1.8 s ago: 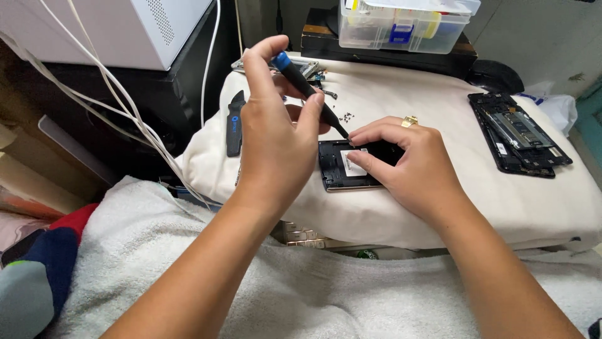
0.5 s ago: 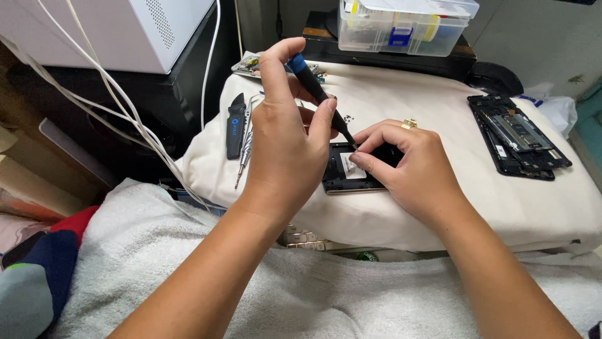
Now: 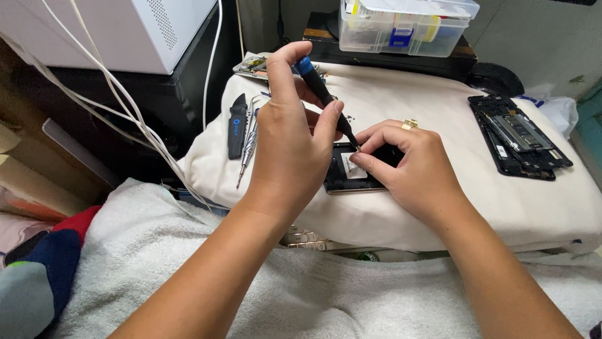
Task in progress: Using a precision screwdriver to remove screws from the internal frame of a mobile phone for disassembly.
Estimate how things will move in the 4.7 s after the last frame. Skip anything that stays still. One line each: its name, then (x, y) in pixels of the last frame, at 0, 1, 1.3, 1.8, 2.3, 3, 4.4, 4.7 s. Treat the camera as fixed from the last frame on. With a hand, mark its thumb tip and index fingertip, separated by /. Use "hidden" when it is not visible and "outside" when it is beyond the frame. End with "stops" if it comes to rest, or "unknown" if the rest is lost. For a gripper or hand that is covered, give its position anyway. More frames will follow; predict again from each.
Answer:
black precision screwdriver with blue cap: (329, 103) (322, 115) (334, 115) (328, 113) (326, 113) (338, 112) (262, 80) (271, 83)
left hand: (335, 105)/(308, 52) (324, 122)/(322, 63) (330, 127)/(340, 73) (330, 126)/(332, 70) (333, 128)/(331, 70) (337, 127)/(348, 69) (266, 85)/(232, 29) (274, 88)/(248, 35)
right hand: (352, 159)/(358, 158) (335, 196)/(335, 158) stops

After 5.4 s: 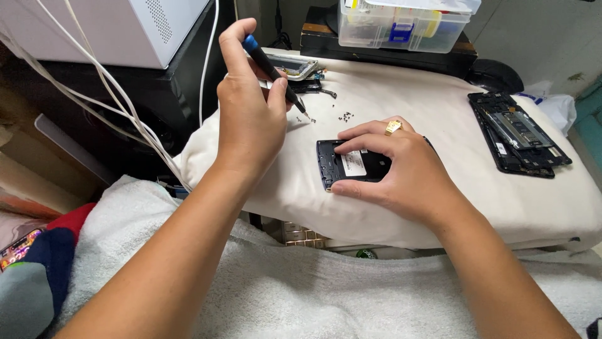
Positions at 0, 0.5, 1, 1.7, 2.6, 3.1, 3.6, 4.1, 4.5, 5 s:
black precision screwdriver with blue cap: (277, 77) (280, 79) (279, 79) (305, 112) (308, 108) (316, 100) (316, 115) (339, 126) (342, 128) (345, 127)
left hand: (278, 82)/(256, 29) (281, 83)/(258, 30) (280, 84)/(259, 31) (309, 109)/(274, 75) (312, 105)/(279, 68) (325, 104)/(292, 44) (327, 124)/(309, 60) (338, 134)/(351, 74) (358, 133)/(354, 81) (352, 129)/(357, 79)
right hand: (333, 190)/(335, 158) (333, 189)/(336, 158) (333, 188)/(336, 157) (353, 154)/(351, 147) (356, 150)/(364, 157) (348, 156)/(351, 148) (336, 194)/(334, 156) (337, 194)/(338, 158) (336, 183)/(339, 155) (339, 182)/(340, 156)

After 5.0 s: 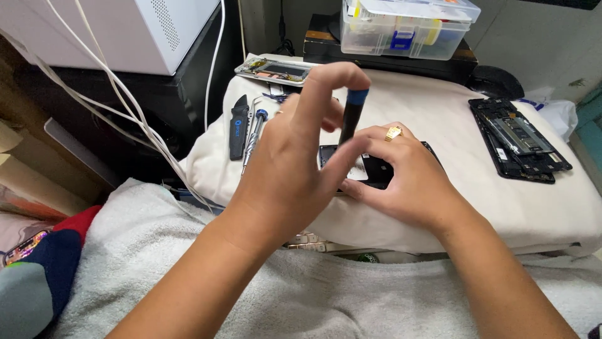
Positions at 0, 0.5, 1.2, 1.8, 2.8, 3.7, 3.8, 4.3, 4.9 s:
black precision screwdriver with blue cap: (347, 134) (342, 132) (345, 133) (349, 137) (283, 84) (323, 107) (323, 108) (322, 101) (325, 133)
left hand: (354, 135)/(359, 88) (341, 140)/(353, 85) (344, 144)/(358, 91) (344, 151)/(364, 90) (284, 83)/(262, 39) (329, 110)/(302, 57) (329, 110)/(304, 58) (332, 109)/(310, 46) (332, 140)/(322, 80)
right hand: (341, 187)/(342, 162) (341, 187)/(340, 159) (341, 186)/(340, 162) (340, 186)/(345, 163) (341, 184)/(339, 164) (354, 160)/(357, 161) (354, 160)/(358, 163) (350, 165)/(350, 149) (346, 171)/(341, 158)

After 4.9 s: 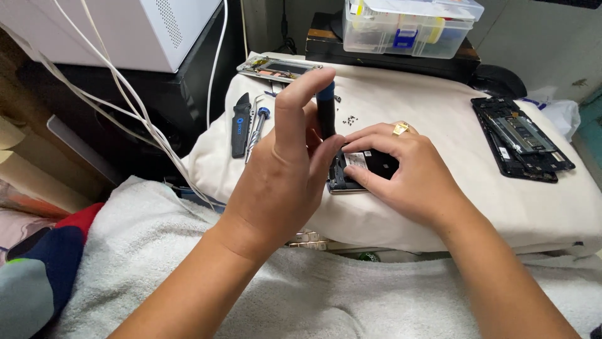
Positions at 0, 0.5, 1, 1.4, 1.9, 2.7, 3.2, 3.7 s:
black precision screwdriver with blue cap: (327, 130) (344, 139) (348, 137) (341, 137) (346, 135) (292, 122) (302, 139) (301, 142)
black opened phone with white label: (379, 167) (380, 167) (380, 166) (380, 166) (380, 167) (383, 166) (390, 154) (419, 167)
left hand: (334, 137)/(324, 77) (348, 150)/(356, 93) (341, 145)/(359, 96) (358, 139)/(351, 94) (344, 145)/(359, 92) (289, 100)/(272, 68) (301, 121)/(293, 96) (300, 123)/(292, 98)
right hand: (347, 169)/(343, 156) (347, 172)/(346, 157) (344, 177)/(343, 156) (345, 177)/(340, 156) (346, 178)/(343, 158) (337, 183)/(340, 154) (391, 186)/(389, 134) (423, 177)/(408, 138)

